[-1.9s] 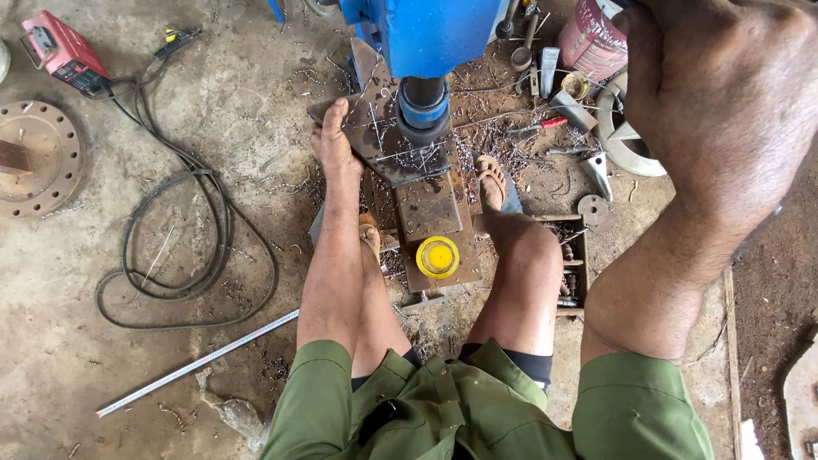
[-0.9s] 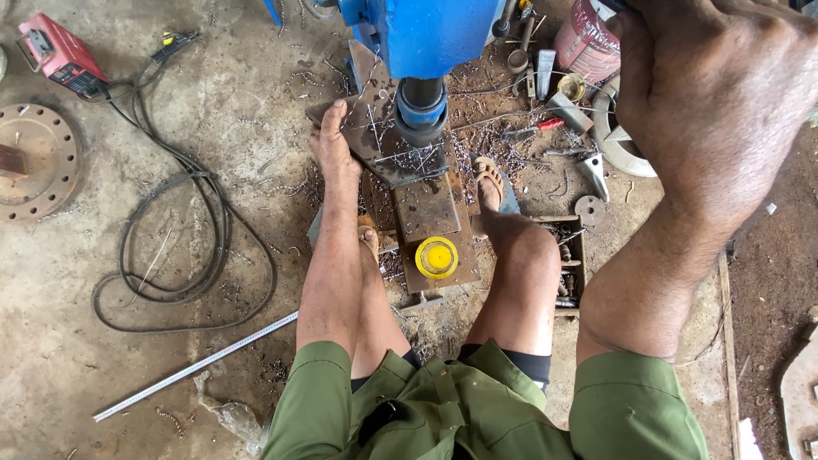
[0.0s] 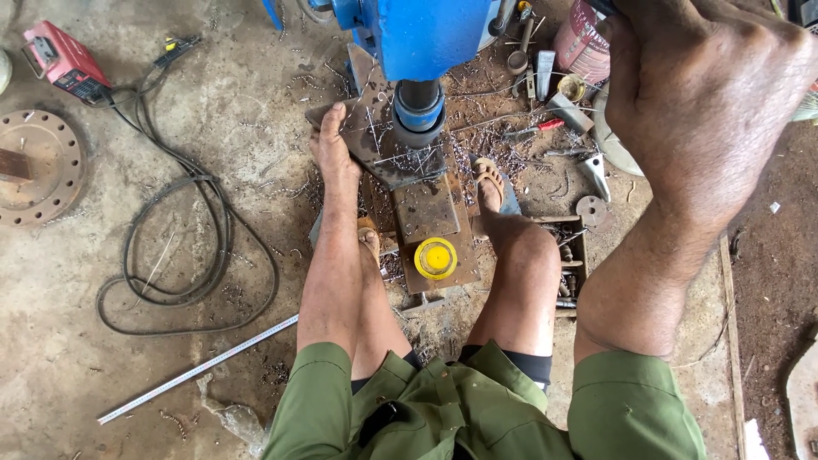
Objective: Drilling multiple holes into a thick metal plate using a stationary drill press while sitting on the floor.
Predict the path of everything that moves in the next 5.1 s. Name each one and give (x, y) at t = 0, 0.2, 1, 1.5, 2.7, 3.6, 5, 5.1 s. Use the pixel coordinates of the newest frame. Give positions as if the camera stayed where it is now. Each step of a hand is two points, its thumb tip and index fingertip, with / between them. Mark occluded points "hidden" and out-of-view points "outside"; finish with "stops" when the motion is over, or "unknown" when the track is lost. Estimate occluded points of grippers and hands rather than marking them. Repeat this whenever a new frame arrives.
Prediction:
drill press feed handle: (601, 6) (601, 6) (598, 7) (593, 4) (587, 8) (583, 11) stops
right hand: outside/(633, 7) outside/(631, 6) outside/(627, 2) outside (593, 2)/outside (607, 19)/(620, 8) (611, 10)/(615, 8) (613, 9)/(617, 7)

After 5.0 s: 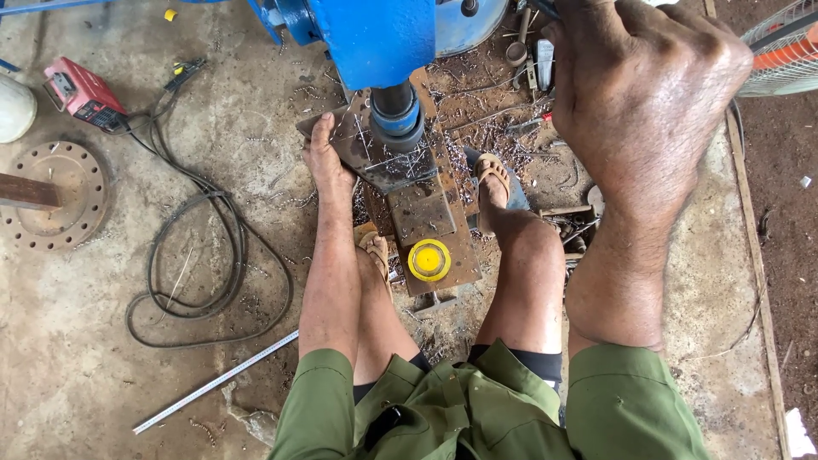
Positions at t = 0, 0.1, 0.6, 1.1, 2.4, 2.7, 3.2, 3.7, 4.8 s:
left hand: (325, 122)/(326, 116) (325, 122)/(326, 117) (324, 122)/(325, 116) (324, 122)/(325, 116) (323, 121)/(324, 117) (324, 120)/(324, 117) (323, 119)/(322, 116) (319, 120)/(319, 120) (318, 99)/(319, 95)
right hand: outside outside outside outside outside outside (568, 1)/(570, 4) outside unknown

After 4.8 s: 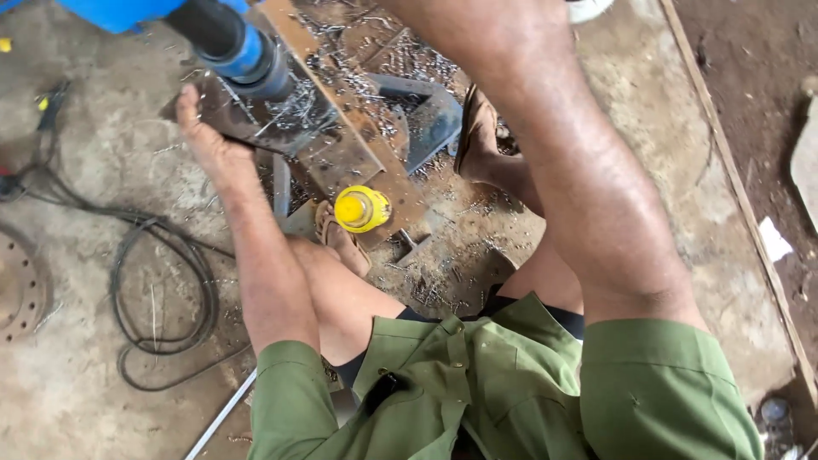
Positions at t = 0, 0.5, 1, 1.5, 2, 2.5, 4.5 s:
thick dark metal plate: (253, 109) (244, 109) (262, 119) (267, 115) stops
left hand: (188, 93)/(192, 87) (177, 96)/(183, 82) (203, 111)/(203, 108) (207, 110)/(206, 107) (207, 113)/(205, 108) (209, 112)/(207, 109) (217, 115)/(215, 119)

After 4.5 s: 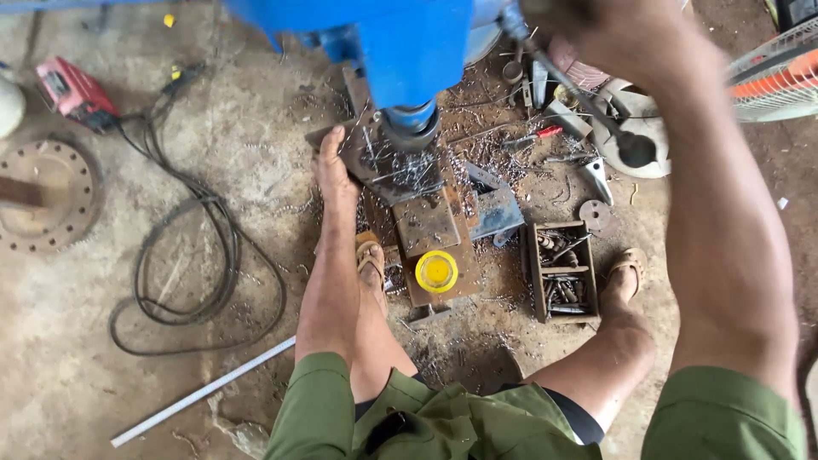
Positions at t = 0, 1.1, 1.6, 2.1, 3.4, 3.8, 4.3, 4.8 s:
thick dark metal plate: (380, 148) (384, 143) (385, 140) (369, 148) (452, 334) (334, 335) (336, 204) (357, 167)
drill press feed handle: (562, 79) (614, 73) stops
left hand: (341, 130)/(335, 132) (345, 125)/(344, 128) (351, 126)/(345, 128) (325, 138)/(315, 141) (430, 310)/(413, 308) (284, 351)/(273, 325) (292, 222)/(298, 197) (318, 173)/(321, 166)
right hand: (539, 7)/(544, 14) (538, 196)/(525, 183) (428, 282)/(445, 240) (444, 278)/(463, 244) (485, 316)/(474, 330) (390, 329)/(382, 294) (438, 356)/(421, 341) (505, 257)/(495, 249)

